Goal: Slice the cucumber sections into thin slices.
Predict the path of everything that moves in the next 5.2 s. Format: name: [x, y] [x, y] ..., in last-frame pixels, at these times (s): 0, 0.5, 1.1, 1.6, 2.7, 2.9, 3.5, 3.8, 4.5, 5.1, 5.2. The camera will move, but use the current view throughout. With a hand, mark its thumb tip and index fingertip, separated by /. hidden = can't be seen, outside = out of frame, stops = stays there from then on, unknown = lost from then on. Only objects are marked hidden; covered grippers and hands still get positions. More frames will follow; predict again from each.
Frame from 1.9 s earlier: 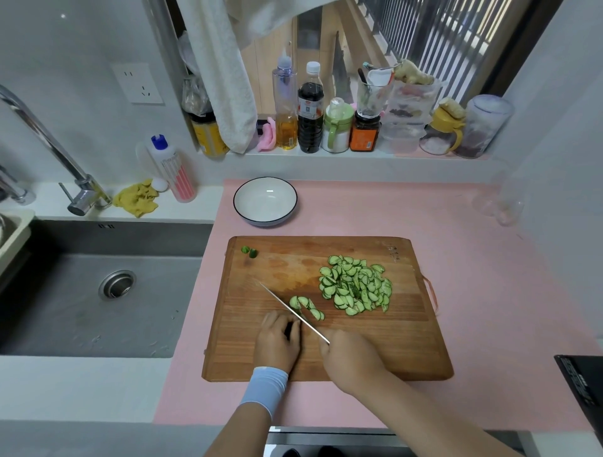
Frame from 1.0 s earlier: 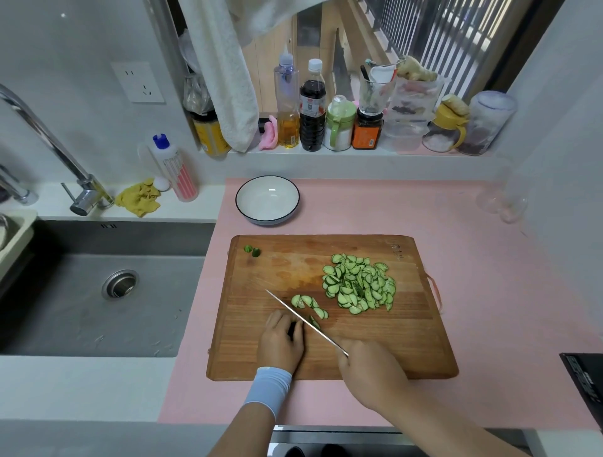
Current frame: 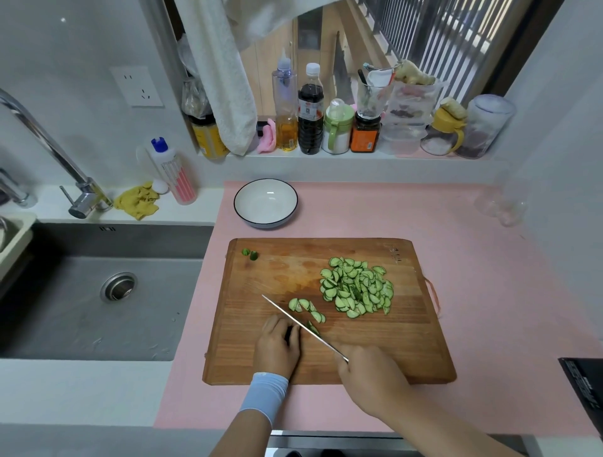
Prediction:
steel cleaver with dark handle: [307, 329] [296, 318] [308, 329] [296, 315] [295, 313] [296, 316] [301, 320] [292, 312] [299, 320] [298, 316] [302, 320]
right hand: [340, 354]/[328, 352] [324, 342]/[322, 352] [343, 355]/[342, 368] [325, 341]/[329, 355] [322, 337]/[326, 350] [324, 340]/[328, 358] [330, 345]/[338, 364] [319, 336]/[325, 354] [329, 346]/[337, 364] [326, 341]/[336, 362] [329, 344]/[342, 365]

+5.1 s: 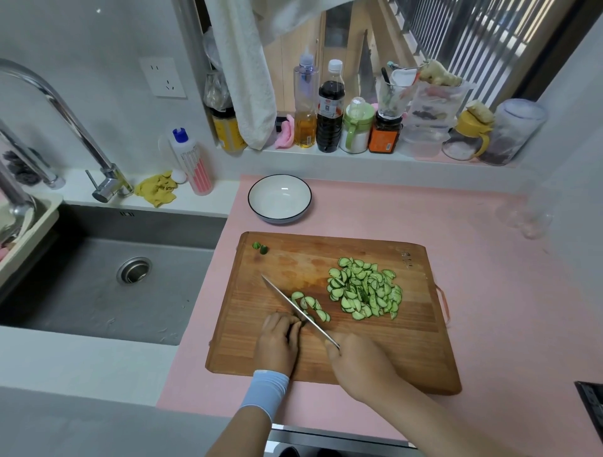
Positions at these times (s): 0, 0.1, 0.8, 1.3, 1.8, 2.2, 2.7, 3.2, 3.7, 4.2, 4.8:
steel cleaver with dark handle: [301, 313] [306, 317] [297, 306] [311, 321] [307, 319] [303, 314] [296, 301] [327, 285] [330, 287] [323, 309] [304, 308]
left hand: [297, 325]/[297, 326] [296, 325]/[297, 325] [296, 325]/[296, 325] [296, 325]/[297, 324] [295, 325]/[295, 324] [295, 326]/[295, 325] [296, 328]/[297, 326] [317, 310]/[318, 304] [250, 267]/[264, 258] [308, 285]/[306, 285] [291, 286]/[296, 292]
right hand: [329, 341]/[336, 362] [331, 343]/[343, 366] [320, 333]/[330, 352] [335, 349]/[347, 371] [333, 346]/[344, 368] [328, 341]/[337, 362] [321, 326]/[328, 345] [348, 310]/[352, 322] [368, 302]/[352, 296] [385, 339]/[367, 323] [360, 332]/[352, 323]

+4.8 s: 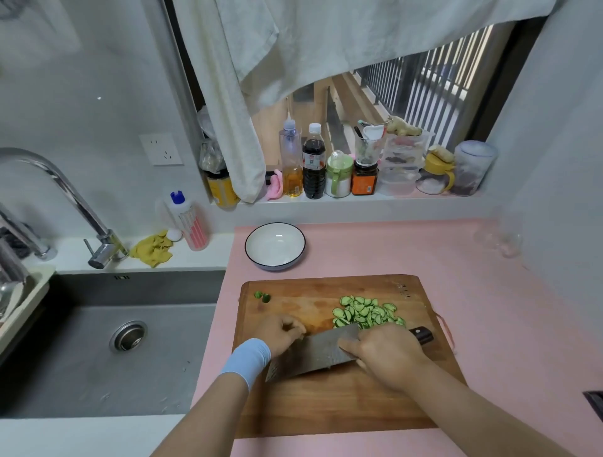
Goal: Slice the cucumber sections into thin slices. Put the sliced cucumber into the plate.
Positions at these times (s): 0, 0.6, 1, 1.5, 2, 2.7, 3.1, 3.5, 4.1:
steel cleaver with dark handle: [316, 352] [335, 350] [396, 286] [431, 304] [406, 308] [362, 307] [350, 305] [350, 312] [333, 284]
pile of cucumber slices: [366, 314] [366, 314] [366, 314] [385, 316] [384, 315] [349, 308] [333, 313] [331, 319] [319, 293]
left hand: [299, 332]/[305, 337] [274, 319]/[285, 318] [314, 324]/[315, 319] [402, 338]/[387, 300] [399, 320]/[368, 286] [374, 312]/[354, 282] [320, 260]/[320, 253] [285, 268]/[285, 268] [277, 246]/[285, 239]
right hand: [374, 369]/[366, 361] [379, 340]/[365, 339] [425, 305]/[426, 315] [457, 327]/[456, 341] [422, 328]/[423, 340] [380, 325]/[380, 341] [367, 319]/[366, 334] [371, 330]/[368, 344] [353, 301]/[350, 315]

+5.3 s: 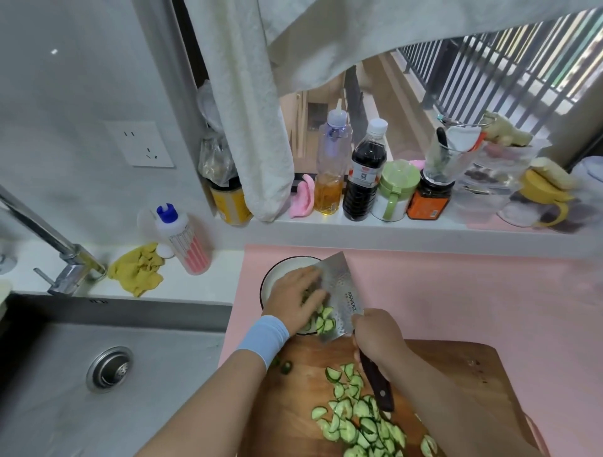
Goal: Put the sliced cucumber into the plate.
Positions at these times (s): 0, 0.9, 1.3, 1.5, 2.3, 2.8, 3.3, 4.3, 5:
steel cleaver with dark handle: [337, 296] [356, 309] [472, 384] [516, 429] [473, 441] [415, 446] [406, 413] [336, 294] [338, 293]
pile of cucumber slices: [318, 314] [298, 297] [298, 297] [298, 297] [298, 297] [298, 297] [298, 297] [313, 307] [301, 294]
left hand: [321, 290]/[320, 269] [305, 311]/[309, 297] [397, 403]/[375, 355] [417, 423]/[393, 373] [412, 445]/[373, 386] outside/[386, 391] [419, 419]/[388, 358] [313, 282]/[313, 275] [332, 320]/[337, 291]
right hand: [358, 323]/[356, 331] [386, 341]/[377, 355] [515, 429]/[516, 456] outside outside outside outside [353, 317]/[348, 333] [354, 319]/[346, 331]

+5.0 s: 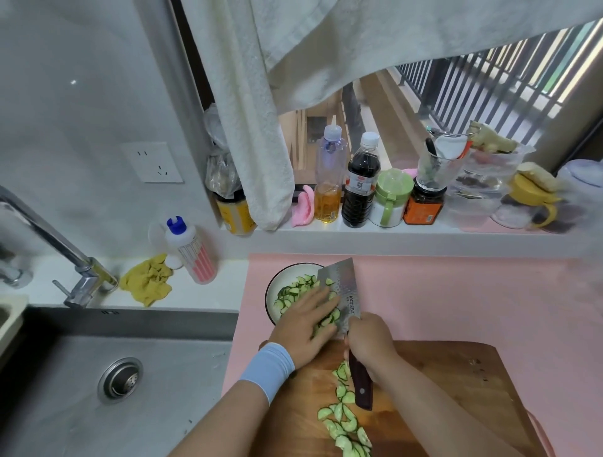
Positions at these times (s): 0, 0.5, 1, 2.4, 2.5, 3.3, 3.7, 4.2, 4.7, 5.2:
steel cleaver with dark handle: [340, 296] [335, 298] [331, 296] [352, 314] [371, 326] [424, 431] [432, 443] outside [374, 431] [346, 307]
left hand: [335, 322]/[339, 294] [312, 291]/[314, 274] [304, 292]/[310, 277] [302, 316]/[307, 293] [314, 341]/[319, 317] [375, 452]/[358, 405] outside/[348, 418] outside/[349, 412] [393, 423]/[364, 370] [351, 292]/[346, 269]
right hand: [356, 321]/[348, 332] [353, 322]/[346, 334] [353, 322]/[349, 334] [378, 338]/[375, 359] [400, 351]/[394, 372] outside outside outside outside [361, 334]/[354, 345]

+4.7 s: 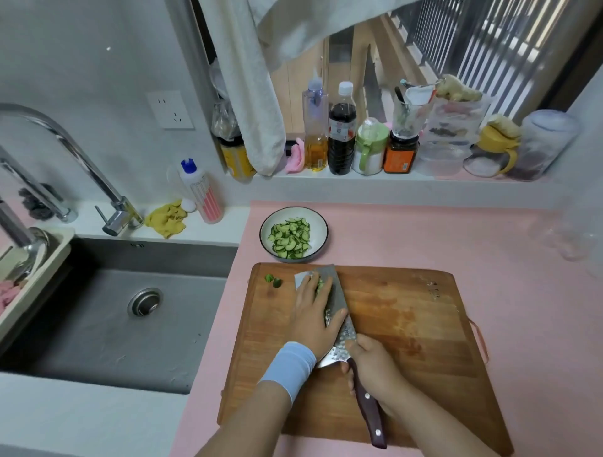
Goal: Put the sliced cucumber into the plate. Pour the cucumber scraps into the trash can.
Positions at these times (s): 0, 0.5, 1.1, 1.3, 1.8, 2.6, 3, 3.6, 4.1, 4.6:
steel cleaver with dark handle: [331, 315] [317, 228] [315, 228] [314, 228] [315, 228] [330, 226] [369, 291] [381, 323] [440, 338] [343, 322]
pile of cucumber slices: [290, 237] [287, 229] [281, 226] [288, 231] [293, 240] stops
left hand: [345, 308]/[329, 275] [325, 221]/[323, 205] [312, 226]/[315, 213] [296, 229]/[302, 217] [296, 225]/[301, 212] [286, 252]/[299, 238] [305, 275]/[306, 269] [339, 345]/[338, 309] [338, 350]/[319, 321] [268, 313]/[265, 287]
right hand: [348, 343]/[339, 354] [328, 248]/[321, 255] [328, 242]/[321, 249] [328, 242]/[322, 250] [331, 241]/[323, 251] [349, 241]/[346, 259] [392, 310]/[385, 294] [424, 359]/[409, 336] [443, 371]/[448, 387] [344, 352]/[350, 364]

